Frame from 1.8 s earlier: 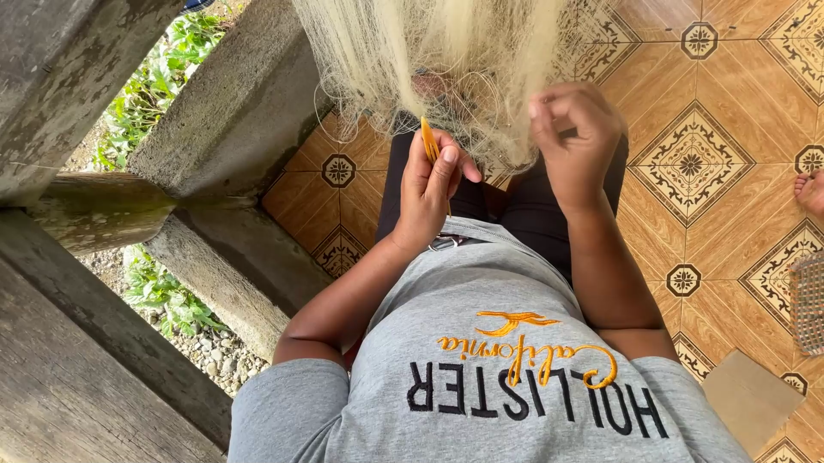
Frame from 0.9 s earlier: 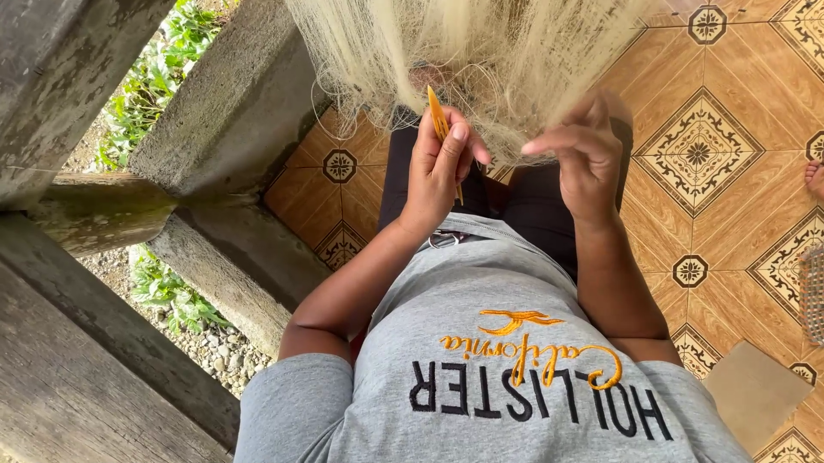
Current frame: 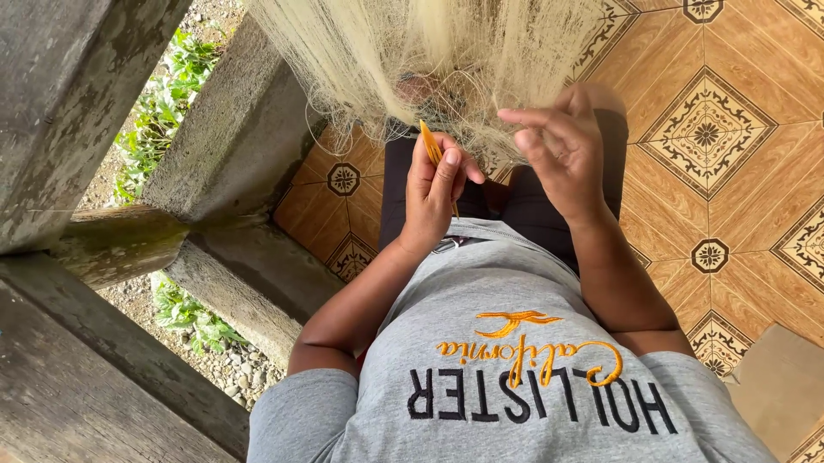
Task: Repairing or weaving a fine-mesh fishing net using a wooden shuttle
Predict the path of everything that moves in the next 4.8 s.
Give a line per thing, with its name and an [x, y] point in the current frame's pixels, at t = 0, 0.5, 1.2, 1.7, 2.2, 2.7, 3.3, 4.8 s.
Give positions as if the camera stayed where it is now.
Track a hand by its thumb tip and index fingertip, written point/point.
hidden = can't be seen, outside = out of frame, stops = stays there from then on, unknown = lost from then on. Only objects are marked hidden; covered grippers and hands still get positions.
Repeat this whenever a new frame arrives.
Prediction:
wooden netting shuttle: [439, 162] [438, 157] [425, 196] [479, 172] [487, 150] [450, 145] [485, 165] [534, 258]
cream fine-mesh fishing net: [431, 71] [430, 64] [441, 51] [440, 54] [440, 58] [437, 61] [426, 51] [449, 63]
left hand: [452, 149]/[457, 152] [449, 144]/[455, 147] [437, 184]/[441, 145] [471, 175]/[483, 160] [471, 154]/[496, 141] [469, 133]/[483, 139] [519, 168]/[505, 162] [539, 285]/[556, 286]
right hand: [521, 136]/[508, 117] [520, 143]/[513, 144] [530, 140]/[520, 142] [535, 138]/[525, 133] [529, 137]/[520, 133] [524, 143]/[514, 140] [503, 168]/[512, 170] [541, 159]/[524, 156]

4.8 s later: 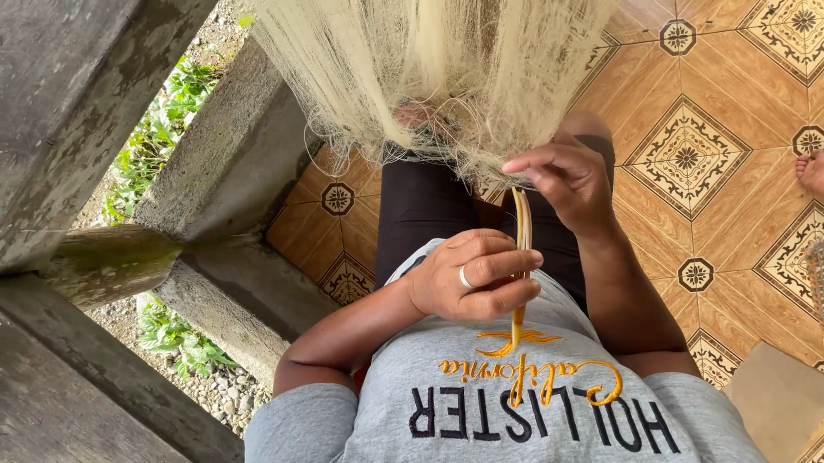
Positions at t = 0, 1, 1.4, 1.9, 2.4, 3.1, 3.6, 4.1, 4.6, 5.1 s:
wooden netting shuttle: [523, 264] [499, 221] [438, 159] [446, 154] [407, 197] [419, 201] [430, 211] [434, 201] [403, 187] [458, 195]
cream fine-mesh fishing net: [438, 80] [450, 83] [450, 77] [451, 77] [452, 87] stops
left hand: [528, 290]/[544, 290] [505, 221]/[515, 212] [460, 164]/[463, 136] [477, 156]/[478, 157] [418, 179]/[422, 184] [427, 183]/[430, 187] [439, 191]/[442, 195] [440, 182]/[445, 184] [387, 170]/[403, 149] [483, 192]/[511, 172]
right hand: [528, 170]/[512, 167] [561, 168]/[531, 163] [562, 179]/[538, 171] [570, 173]/[552, 159] [549, 155]/[536, 151] [535, 158]/[512, 138] [510, 169]/[518, 154] [524, 177]/[525, 168] [568, 160]/[570, 153] [535, 174]/[536, 165]

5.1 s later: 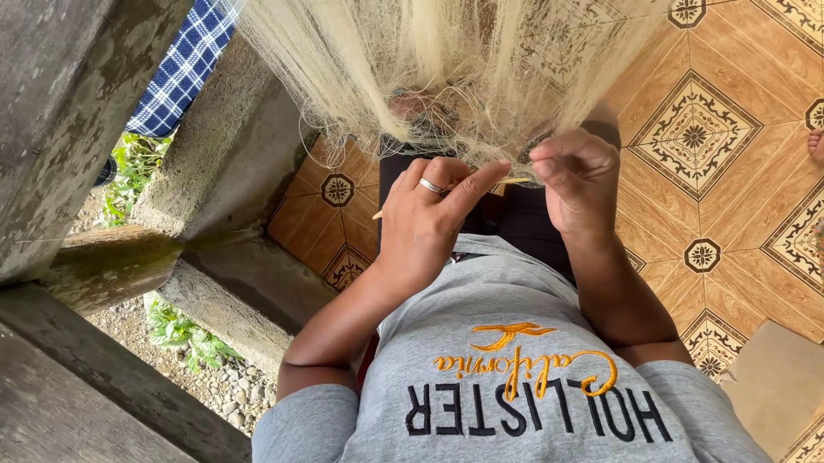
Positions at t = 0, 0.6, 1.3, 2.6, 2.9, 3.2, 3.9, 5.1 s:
wooden netting shuttle: [453, 190] [452, 187] [474, 176] [564, 252] [555, 256] [473, 223] [435, 154] [479, 201]
cream fine-mesh fishing net: [444, 80] [439, 76] [449, 69] [450, 78] [444, 81] [447, 83] [444, 81] [421, 79]
left hand: [479, 187]/[507, 166] [490, 178]/[502, 163] [517, 178]/[517, 171] [578, 312]/[587, 318] [565, 320]/[573, 315] [463, 261]/[474, 244] [346, 128]/[375, 133] [428, 124]/[443, 144]
right hand: [534, 166]/[535, 157] [525, 166]/[533, 156] [515, 173]/[524, 162] [523, 160]/[524, 151] [519, 162]/[521, 153] [522, 163]/[525, 153] [562, 135]/[581, 117] [541, 181]/[488, 155]

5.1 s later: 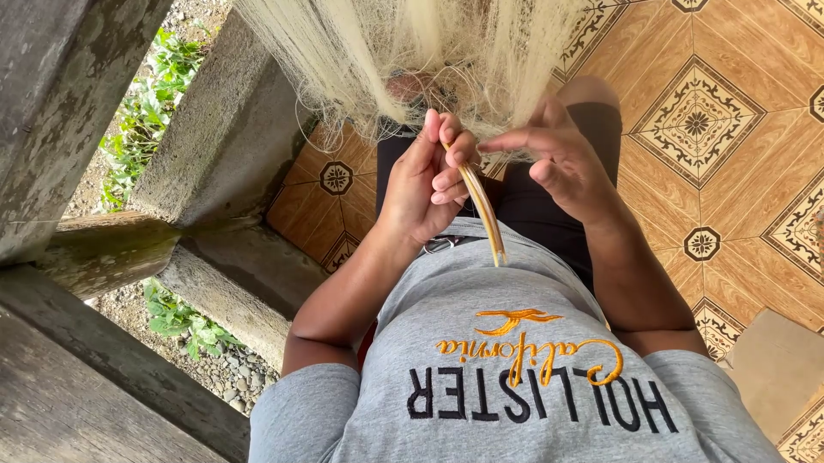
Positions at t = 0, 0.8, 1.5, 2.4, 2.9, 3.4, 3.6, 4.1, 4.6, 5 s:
wooden netting shuttle: [476, 193] [490, 120] [425, 156] [461, 199] [460, 198] [470, 204] [470, 202] [454, 186] [454, 187] [459, 191]
cream fine-mesh fishing net: [418, 67] [408, 63] [419, 71] [436, 77] stops
left hand: [425, 114]/[441, 135] [388, 95]/[418, 107] [395, 174]/[423, 147] [456, 197]/[483, 182] [455, 200]/[471, 187] [468, 216]/[473, 198] [470, 210]/[474, 195] [456, 186]/[460, 168] [454, 185]/[459, 173] [460, 191]/[463, 181]
right hand: [540, 171]/[487, 145] [497, 166]/[498, 152] [514, 164]/[518, 161] [539, 122]/[542, 123] [542, 121]/[549, 127] [544, 115]/[551, 122] [545, 114]/[550, 121] [554, 120]/[560, 124] [552, 108]/[560, 113] [539, 95]/[546, 104]

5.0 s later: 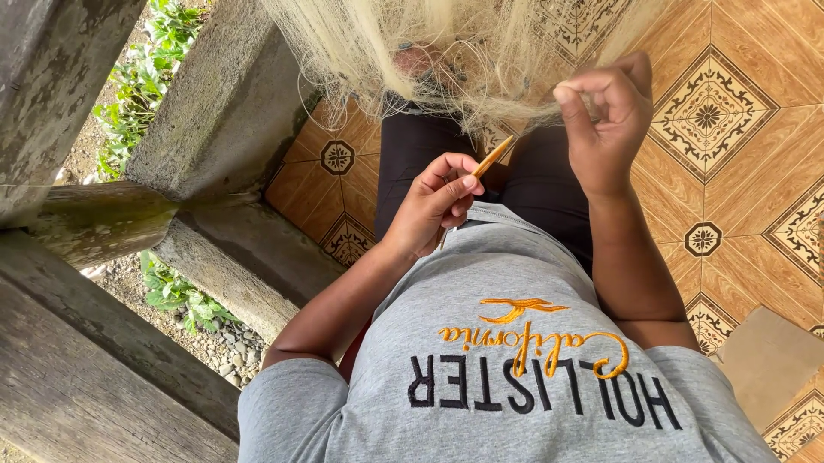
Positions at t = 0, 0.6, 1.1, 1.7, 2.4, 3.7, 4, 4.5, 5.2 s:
wooden netting shuttle: [470, 180] [474, 182] [465, 183] [471, 135] [499, 142] [441, 151] [408, 175] [446, 122] [411, 137]
cream fine-mesh fishing net: [451, 59] [445, 62] [451, 58] [436, 25] [407, 12] [417, 26] [447, 26] [455, 29] [449, 34]
left hand: [470, 180]/[474, 170] [477, 185]/[475, 177] [468, 179]/[473, 163] [466, 147]/[474, 137] [486, 158]/[494, 130] [442, 160]/[440, 132] [402, 184]/[425, 164] [473, 128]/[477, 97] [432, 126]/[434, 132]
right hand: [560, 83]/[566, 93] [542, 89]/[549, 100] [556, 87]/[563, 95] [578, 120]/[555, 88] [513, 147]/[516, 137] [500, 157]/[504, 152] [573, 127]/[577, 105] [611, 137]/[626, 95] [604, 140]/[636, 101]

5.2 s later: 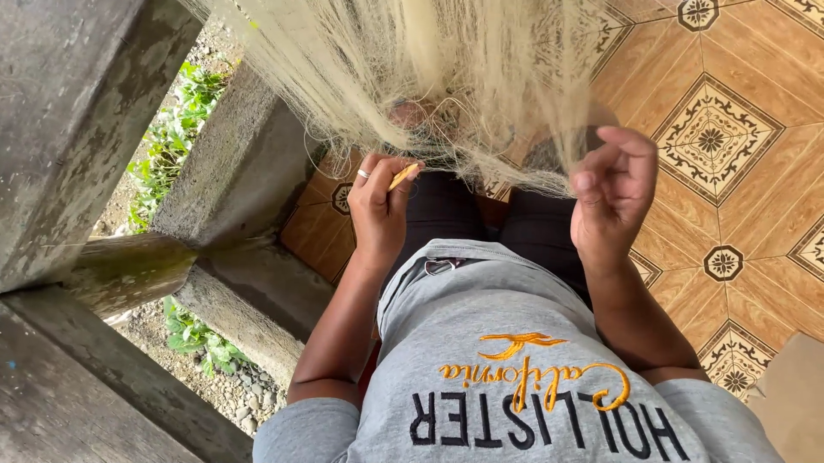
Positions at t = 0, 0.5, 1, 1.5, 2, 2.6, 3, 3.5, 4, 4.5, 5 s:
wooden netting shuttle: [399, 179] [380, 181] [325, 171] [343, 163] [327, 244] [357, 155] [350, 159] [363, 149] [367, 145] [351, 158] [360, 159]
cream fine-mesh fishing net: [425, 87] [427, 91] [425, 90] [435, 86] [444, 93] [436, 98] [439, 101] [440, 90] [439, 88] [428, 92] [423, 95]
left hand: [418, 168]/[421, 173] [401, 190]/[400, 199] [343, 165]/[353, 173] [356, 162]/[368, 179] [359, 243]/[360, 267] [382, 158]/[381, 150] [370, 153]/[378, 163] [376, 141]/[389, 152] [379, 136]/[393, 147] [359, 148]/[373, 157] [370, 149]/[384, 158]
right hand: [578, 170]/[604, 132] [619, 150]/[611, 155] [613, 147]/[614, 139] [635, 147]/[627, 155] [680, 234]/[671, 216] [640, 133]/[634, 136] [629, 134]/[623, 142] [623, 158]/[603, 160] [573, 182]/[604, 184] [539, 146]/[529, 149] [530, 129]/[521, 109]

